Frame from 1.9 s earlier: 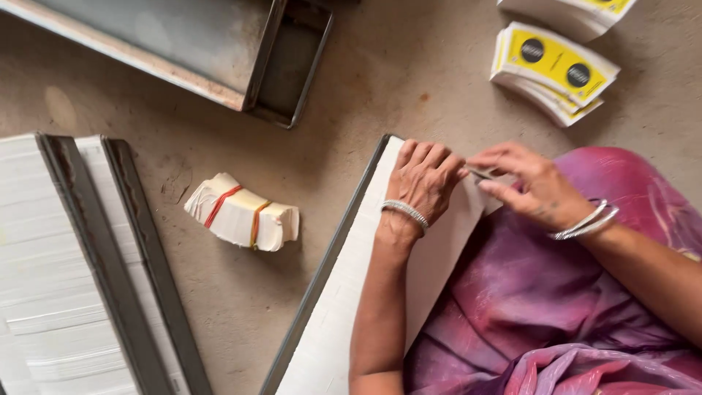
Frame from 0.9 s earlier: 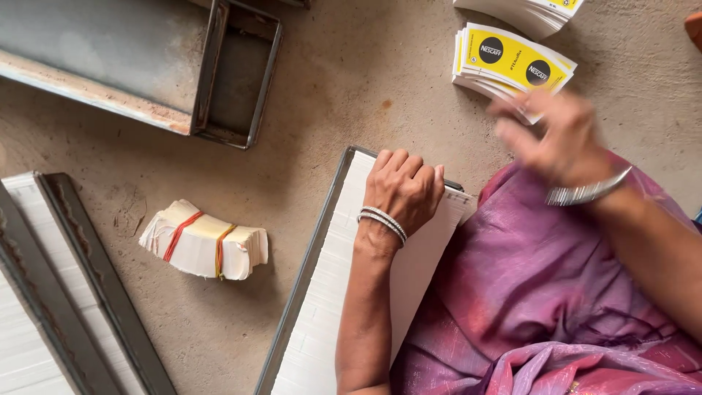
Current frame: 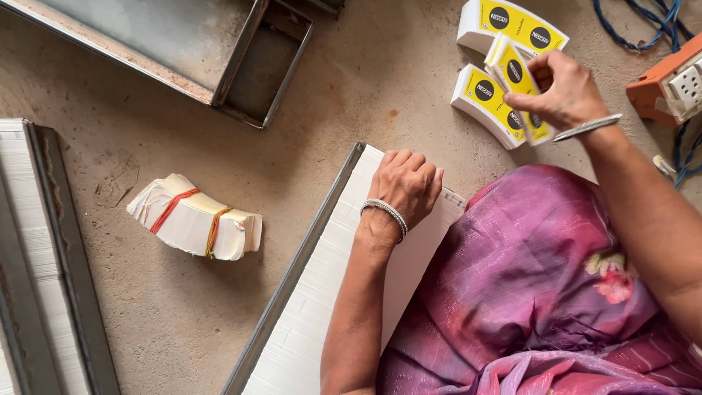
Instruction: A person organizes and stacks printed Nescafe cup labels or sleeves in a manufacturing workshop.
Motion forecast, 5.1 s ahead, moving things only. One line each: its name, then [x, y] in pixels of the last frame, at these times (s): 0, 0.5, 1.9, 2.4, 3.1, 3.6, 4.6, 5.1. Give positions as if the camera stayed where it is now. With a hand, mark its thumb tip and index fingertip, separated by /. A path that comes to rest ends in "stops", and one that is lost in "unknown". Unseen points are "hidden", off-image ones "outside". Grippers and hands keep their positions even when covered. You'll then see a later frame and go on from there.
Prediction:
thin stack of yellow Nescafe sleeves: [520, 90] [439, 68] [395, 82] [415, 93] [440, 126] [456, 145] [446, 160] [452, 117]
left hand: [439, 170]/[425, 181] [442, 169]/[429, 179] [450, 172]/[438, 180] [449, 172]/[439, 178] [469, 184]/[446, 172] [463, 178]/[445, 185] [466, 174]/[453, 184] [466, 184]/[454, 189]
right hand: [506, 102]/[529, 73] [446, 77]/[453, 58] [402, 70]/[392, 69] [429, 106]/[427, 93] [406, 123]/[418, 112] [429, 141]/[444, 137] [411, 143]/[418, 145] unknown

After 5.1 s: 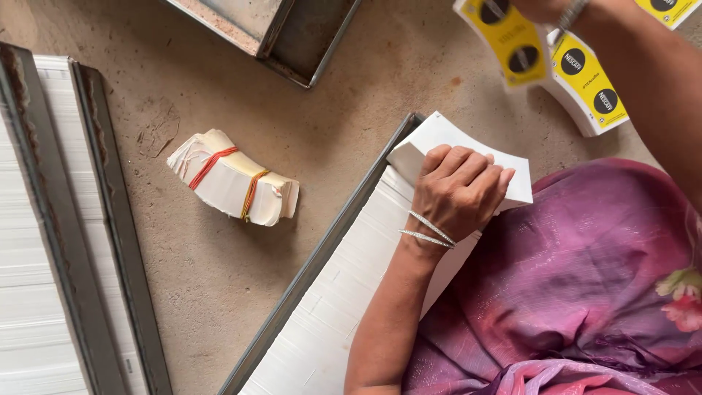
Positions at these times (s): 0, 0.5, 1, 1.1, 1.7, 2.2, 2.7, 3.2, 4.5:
thin stack of yellow Nescafe sleeves: [534, 92] [595, 30] stops
thick stack of yellow Nescafe sleeves: [461, 159] [467, 165] [547, 218] [526, 194] [500, 183] [490, 180] [513, 169] [515, 188] outside
left hand: [510, 174]/[493, 178] [511, 180]/[501, 179] [488, 203]/[494, 175] [475, 209]/[475, 177] [447, 190]/[439, 168] [449, 195]/[440, 169] [454, 199]/[454, 167] [450, 195]/[448, 158] [460, 191]/[452, 173]

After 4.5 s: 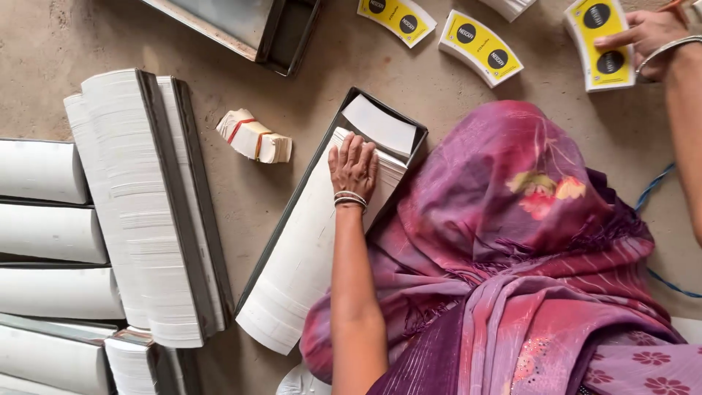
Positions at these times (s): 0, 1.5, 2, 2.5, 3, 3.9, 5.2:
thick stack of yellow Nescafe sleeves: [602, 42] [579, 53] stops
small stack of white-backed sleeves: [380, 124] [364, 123] [363, 128] [361, 125] [366, 123] [380, 133] [370, 139]
right hand: [597, 41]/[598, 35] [389, 140]/[371, 119] [387, 148]/[367, 105] [380, 140]/[377, 108] [384, 139]/[389, 113] [385, 135]/[383, 121] [386, 157]/[394, 134]

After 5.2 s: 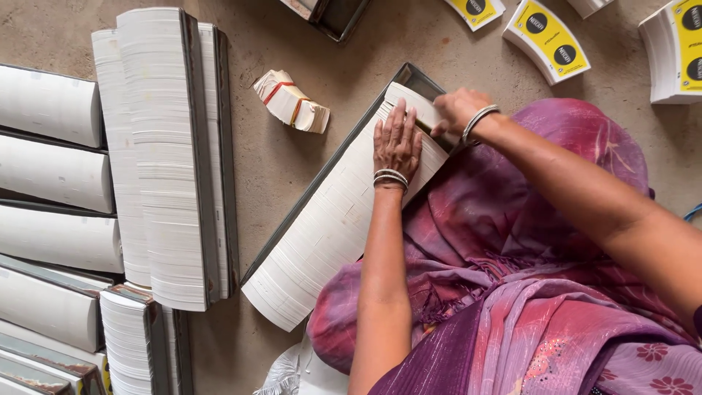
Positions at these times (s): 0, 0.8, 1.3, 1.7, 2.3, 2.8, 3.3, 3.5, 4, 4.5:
thick stack of yellow Nescafe sleeves: [682, 49] [682, 49] [682, 49] [682, 49] [682, 49] [663, 17] [637, 32] [622, 39] [601, 42] [657, 83]
left hand: [418, 133]/[411, 108] [378, 91]/[379, 90] [411, 141]/[404, 108] [391, 92]/[380, 73] [424, 128]/[418, 113] [413, 129]/[405, 115] [415, 132]/[406, 119] [415, 133]/[407, 119] [416, 132]/[408, 118] [418, 128]/[410, 114]
right hand: [429, 133]/[440, 110] [436, 136]/[433, 125] [436, 147]/[437, 121] [439, 145]/[442, 132] [438, 143]/[438, 132] [634, 29]/outside [596, 57]/[623, 52] [580, 67]/[632, 51] [562, 78]/[624, 36] [605, 103]/[620, 74]

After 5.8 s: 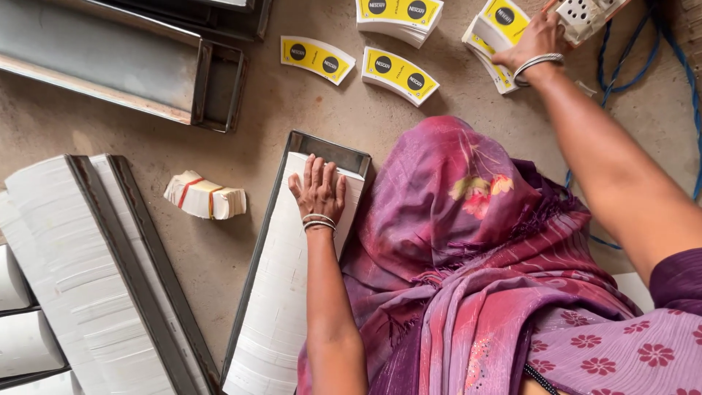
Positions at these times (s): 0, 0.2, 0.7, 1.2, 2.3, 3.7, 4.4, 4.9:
medium stack of yellow Nescafe sleeves: [511, 27] [533, 23] [512, 59] [505, 94] [338, 143] hidden hidden hidden
left hand: [342, 177]/[331, 165] [343, 175]/[333, 164] [341, 174]/[330, 163] [340, 174]/[329, 163] [350, 173]/[338, 154] [298, 126]/[299, 120] [369, 163]/[352, 134] [351, 218]/[326, 199]
right hand: [494, 62]/[544, 17] [518, 56]/[555, 12] [536, 52]/[504, 55] [503, 104]/[502, 86] [341, 158]/[336, 126] [378, 143]/[386, 138] [379, 145]/[366, 129] [285, 149]/[271, 130]

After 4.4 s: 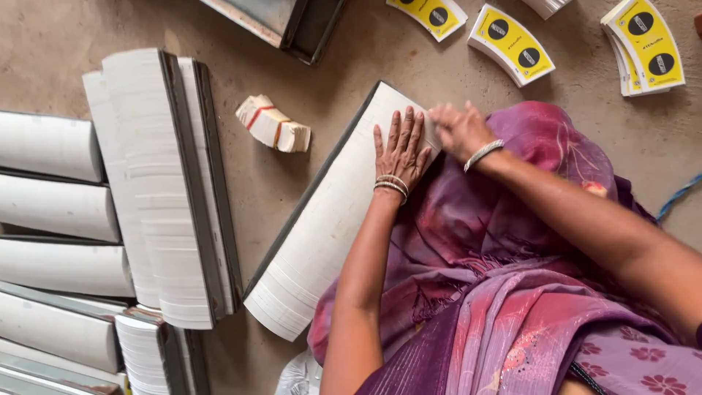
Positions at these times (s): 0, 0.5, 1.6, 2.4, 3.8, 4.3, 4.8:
rubber-banded paper bundle: [272, 125] [272, 125] [306, 122] [287, 224] [259, 304] [212, 289] [255, 202]
left hand: [429, 147]/[420, 114] [396, 197]/[376, 173] [295, 231]/[272, 221] [302, 230]/[277, 219] [245, 336]/[251, 342] [244, 331]/[255, 326] [233, 341]/[248, 337]
right hand: [443, 132]/[433, 112] [353, 112]/[344, 89] [353, 114]/[340, 87] [341, 188]/[306, 174] [322, 240]/[287, 262] [282, 230]/[250, 223] [307, 177]/[277, 147]

